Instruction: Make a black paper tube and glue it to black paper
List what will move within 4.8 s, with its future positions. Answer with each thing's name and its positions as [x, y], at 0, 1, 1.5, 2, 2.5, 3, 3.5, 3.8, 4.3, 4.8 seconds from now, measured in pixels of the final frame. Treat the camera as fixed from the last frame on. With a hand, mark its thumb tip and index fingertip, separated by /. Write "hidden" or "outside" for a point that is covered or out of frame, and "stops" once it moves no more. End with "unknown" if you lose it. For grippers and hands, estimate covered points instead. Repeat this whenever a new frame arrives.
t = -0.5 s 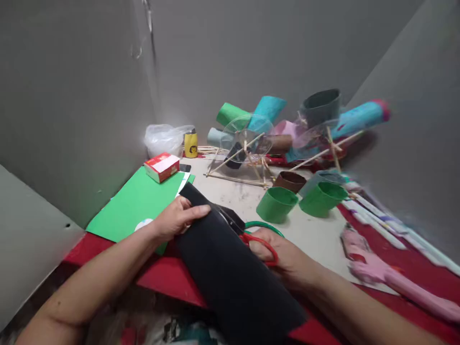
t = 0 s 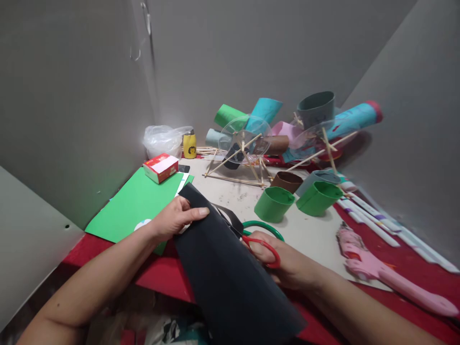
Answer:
black paper rectangle: [230, 218] [236, 223] [223, 205] [218, 200] [216, 198] [214, 197] [215, 198] [223, 202] stops
black paper offcut with curved notch: [229, 273] [224, 278] [215, 275] [192, 283] [182, 279] [180, 280] [181, 282] stops
left hand: [211, 210]/[188, 228] [206, 199]/[204, 202] [202, 202]/[195, 211] [201, 208]/[193, 213] [198, 210]/[191, 214] [199, 211]/[191, 214] [200, 212]/[191, 215] [203, 217]/[195, 220] [203, 217]/[196, 220] [204, 221]/[197, 223]

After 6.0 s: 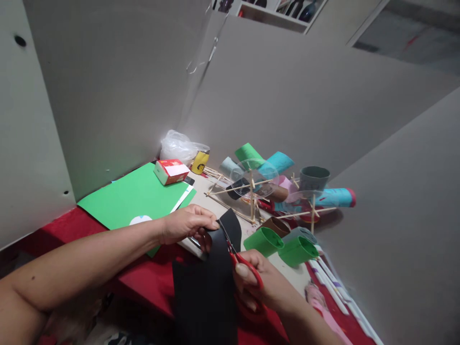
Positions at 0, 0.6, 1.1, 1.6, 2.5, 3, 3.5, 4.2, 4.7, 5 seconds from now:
black paper rectangle: [233, 228] [228, 229] [260, 228] [260, 228] [260, 264] [263, 247] [270, 256] [253, 254] [261, 238] [253, 246]
black paper offcut with curved notch: [206, 289] [209, 291] [205, 238] [159, 177] [227, 208] stops
small red scissors: [236, 257] [237, 256] [253, 243] [254, 243] [308, 255] [341, 246] [294, 246] [283, 244] [290, 238] [290, 237]
left hand: [222, 228]/[211, 234] [221, 234]/[212, 237] [191, 179]/[196, 183] [136, 143]/[136, 142] [239, 238]/[227, 233] [232, 206]/[219, 206] [232, 206]/[235, 205] [219, 197]/[218, 194] [235, 198]/[228, 194] [233, 214]/[219, 200]
right hand: [234, 265]/[246, 292] [232, 265]/[252, 287] [245, 245]/[253, 274] [242, 248]/[250, 272] [296, 251]/[285, 270] [329, 239]/[302, 250] [281, 240]/[271, 229] [280, 246]/[249, 236] [286, 234]/[253, 225] [286, 232]/[257, 226]

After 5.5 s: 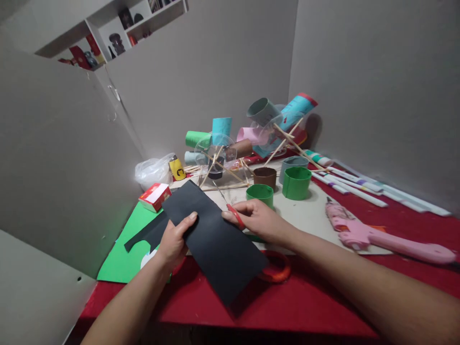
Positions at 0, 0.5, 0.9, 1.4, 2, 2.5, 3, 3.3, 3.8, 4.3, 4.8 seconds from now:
black paper rectangle: [214, 241] [214, 253] [213, 252] [210, 250] [208, 250] [207, 248] [202, 248] [203, 249] [202, 249] [203, 250] [195, 250]
small red scissors: [232, 210] [230, 212] [232, 221] [234, 223] [233, 223] [231, 220] [232, 224] [236, 226] [233, 225] [233, 224] [231, 218]
left hand: [198, 213]/[196, 206] [200, 218]/[203, 214] [204, 220]/[206, 217] [204, 221]/[205, 217] [205, 222]/[206, 217] [204, 222]/[206, 218] [204, 222]/[206, 218] [204, 223]/[207, 219] [204, 222]/[206, 219] [204, 221]/[206, 218] [199, 219]/[203, 215]
right hand: [219, 217]/[241, 227] [221, 215]/[232, 234] [219, 228]/[231, 240] [218, 232]/[231, 242] [220, 230]/[231, 243] [219, 229]/[232, 243] [218, 230]/[231, 246] [218, 234]/[226, 244] [219, 231]/[233, 246] [220, 231]/[233, 247] [222, 225]/[237, 242]

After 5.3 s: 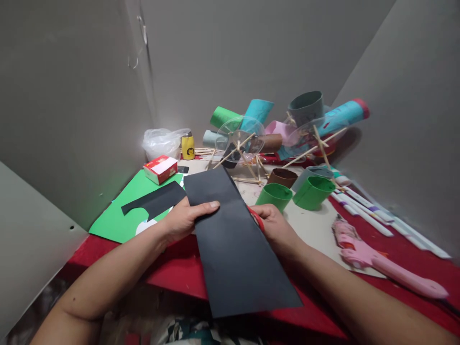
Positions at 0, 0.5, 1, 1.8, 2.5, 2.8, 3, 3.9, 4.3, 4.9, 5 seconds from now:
black paper rectangle: [230, 238] [235, 239] [235, 240] [236, 240] [235, 243] [235, 242] [235, 245] [232, 247] stops
left hand: [223, 204]/[221, 201] [223, 206]/[221, 203] [223, 207]/[222, 204] [224, 208]/[223, 205] [225, 210]/[225, 206] [225, 210]/[224, 206] [225, 212]/[225, 205] stops
right hand: [239, 221]/[240, 233] [234, 223]/[239, 231] [239, 217]/[246, 232] [237, 219]/[244, 232] [236, 217]/[248, 232] [234, 219]/[250, 233] [235, 220]/[244, 232] [242, 215]/[251, 232] [244, 215]/[251, 233] [244, 218]/[246, 232] [243, 217]/[245, 231]

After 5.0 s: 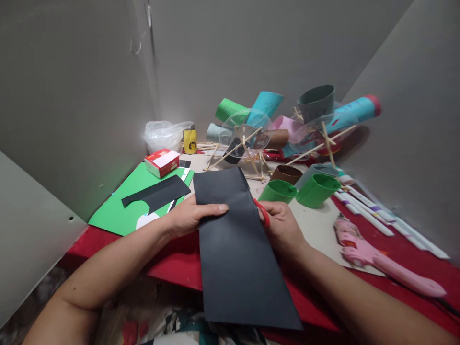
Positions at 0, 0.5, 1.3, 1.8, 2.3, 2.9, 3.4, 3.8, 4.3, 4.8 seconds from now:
black paper rectangle: [236, 243] [236, 246] [234, 247] [221, 207] [220, 201] [214, 200] [201, 192] [199, 192] [203, 194] [203, 196]
small red scissors: [259, 209] [260, 210] [260, 201] [256, 200] [254, 198] [249, 201] [245, 202] [250, 205] [254, 207] [249, 203]
left hand: [232, 209]/[232, 200] [233, 210]/[232, 202] [233, 212]/[234, 204] [215, 184]/[213, 179] [223, 195]/[222, 188] [216, 188]/[212, 187] [202, 179]/[198, 181] [201, 177]/[198, 180] [205, 182]/[202, 182] [206, 184]/[202, 182]
right hand: [249, 212]/[249, 226] [247, 212]/[248, 225] [250, 204]/[252, 221] [243, 203]/[242, 220] [239, 202]/[241, 216] [237, 206]/[248, 224] [237, 205]/[252, 227] [240, 207]/[259, 227] [242, 210]/[262, 230] [236, 208]/[260, 223]

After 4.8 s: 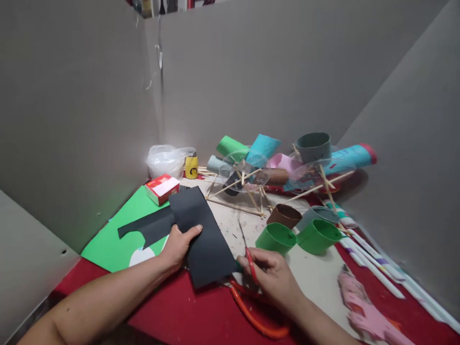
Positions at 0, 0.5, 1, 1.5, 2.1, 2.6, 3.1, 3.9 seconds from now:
black paper rectangle: [201, 237] [215, 256] [211, 233] [214, 240] [218, 239] stops
small red scissors: [248, 253] [246, 250] [260, 243] [263, 236] [229, 280] [235, 289] [182, 245] hidden
left hand: [204, 226]/[201, 219] [215, 238]/[217, 232] [199, 231]/[210, 215] [194, 254]/[217, 232] [235, 276]/[247, 275] [240, 278]/[245, 283] [193, 226]/[187, 237] [147, 207]/[140, 201]
right hand: [234, 259]/[259, 278] [235, 254]/[242, 269] [249, 241]/[245, 256] [251, 235]/[249, 246] [225, 291]/[234, 302] [226, 312]/[238, 320] [232, 289]/[226, 285] [286, 323]/[252, 277]

